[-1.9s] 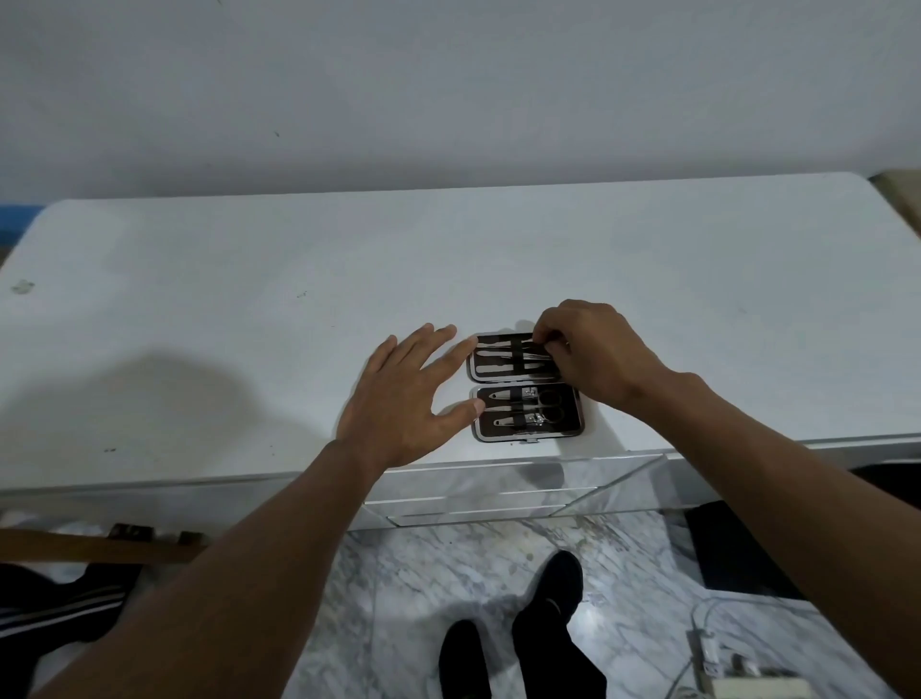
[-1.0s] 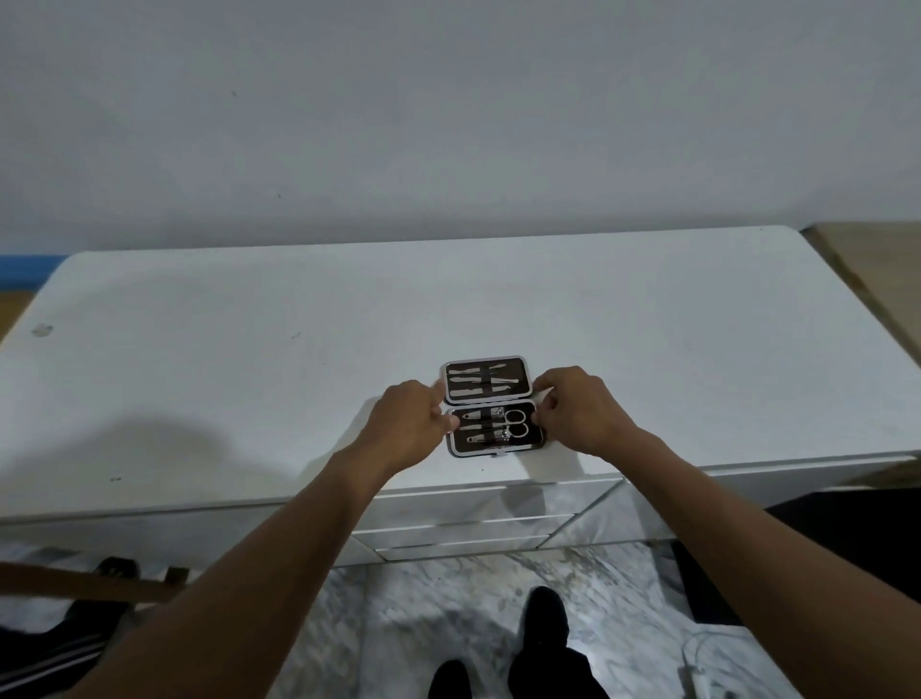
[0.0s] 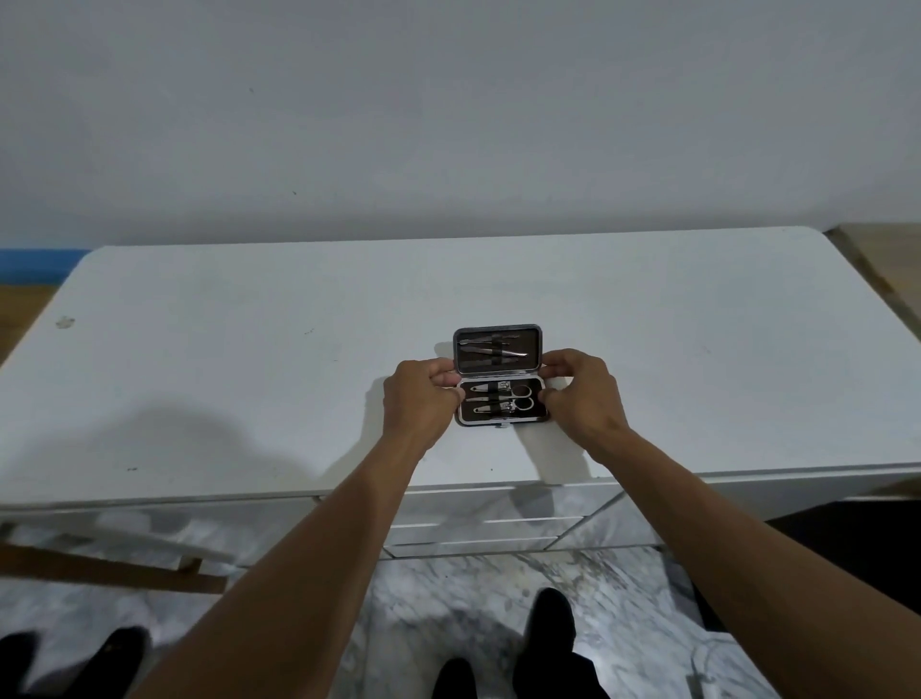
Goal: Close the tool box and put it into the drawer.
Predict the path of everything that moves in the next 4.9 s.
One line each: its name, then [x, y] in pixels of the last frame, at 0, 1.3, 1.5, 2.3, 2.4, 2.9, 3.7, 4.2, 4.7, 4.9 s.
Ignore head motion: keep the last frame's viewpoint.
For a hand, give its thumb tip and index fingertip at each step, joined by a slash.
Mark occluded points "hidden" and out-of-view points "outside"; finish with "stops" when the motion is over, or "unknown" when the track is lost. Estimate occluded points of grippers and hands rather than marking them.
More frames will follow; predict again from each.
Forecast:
brown checkered manicure case: [501, 380] [503, 401] stops
left hand: [459, 393]/[456, 367] [468, 386]/[469, 382] [469, 406]/[458, 381] [475, 413]/[461, 388] [476, 410]/[464, 395] [474, 406]/[465, 404] [468, 515]/[465, 527] [444, 554]/[449, 491] [447, 560]/[451, 505] [465, 566]/[451, 507]
right hand: [544, 395]/[537, 364] [528, 392]/[541, 371] [528, 407]/[541, 377] [532, 420]/[541, 392] [532, 418]/[542, 398] [531, 414]/[537, 400] [541, 504]/[546, 487] [522, 540]/[516, 481] [510, 537]/[515, 511] [503, 556]/[518, 506]

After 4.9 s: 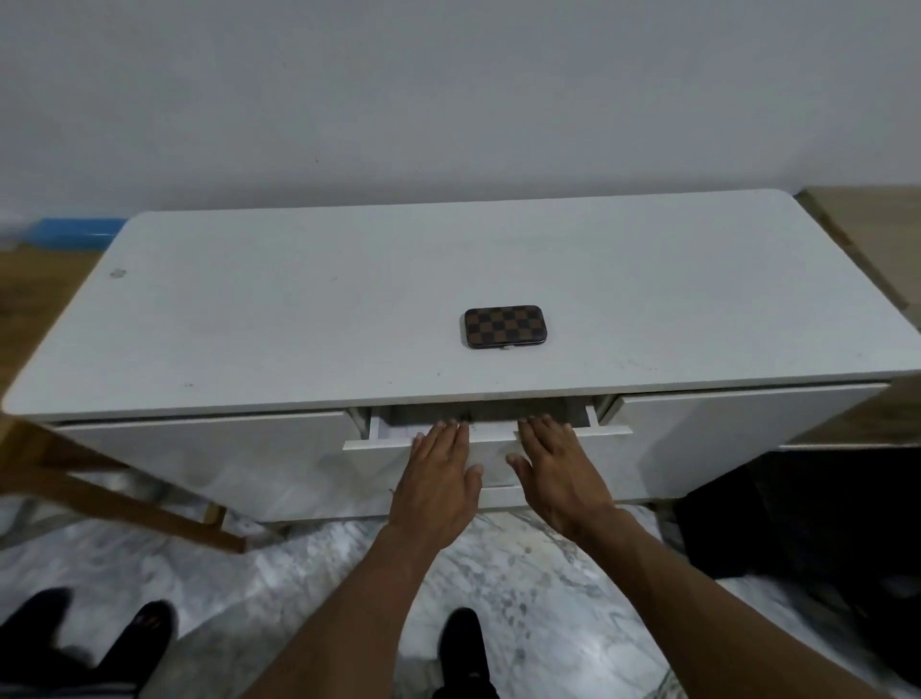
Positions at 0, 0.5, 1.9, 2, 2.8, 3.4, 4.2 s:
brown checkered manicure case: [505, 326] [505, 326] [505, 326] [505, 326] [496, 326] [505, 388] [497, 472]
white drawer: [488, 440] [493, 486] [490, 518] stops
left hand: [476, 459]/[463, 418] [487, 567]/[460, 513] [453, 452]/[432, 407] [451, 429]/[432, 384] [450, 360]/[435, 338] [446, 390]/[435, 351] [452, 406]/[430, 364]
right hand: [507, 451]/[519, 418] [542, 565]/[548, 511] [516, 473]/[527, 452] [516, 445]/[525, 429] [489, 346]/[497, 305] [496, 415]/[513, 376] [492, 498]/[500, 451]

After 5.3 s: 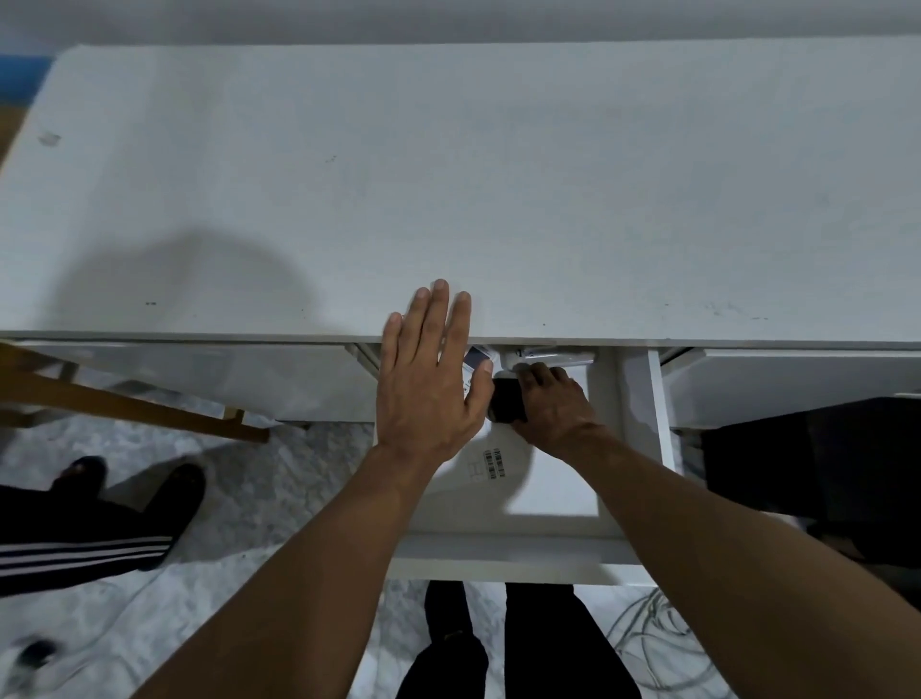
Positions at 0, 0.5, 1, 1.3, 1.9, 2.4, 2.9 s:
brown checkered manicure case: [518, 401] [525, 424] [525, 424] [525, 424] [525, 424] [525, 424] hidden
white drawer: [515, 476] [515, 476] [515, 476] [524, 490] [522, 452] [521, 388] [519, 365]
left hand: [480, 359]/[457, 297] [476, 382]/[458, 315] [453, 562]/[441, 493] [471, 668]/[443, 574] [474, 595]/[442, 520] [473, 472]/[446, 403] [490, 417]/[449, 350]
right hand: [514, 419]/[520, 366] [541, 424]/[558, 393] [533, 551]/[554, 498] [563, 659]/[588, 577] [560, 609]/[587, 522] [560, 479]/[581, 399] [535, 402]/[577, 350]

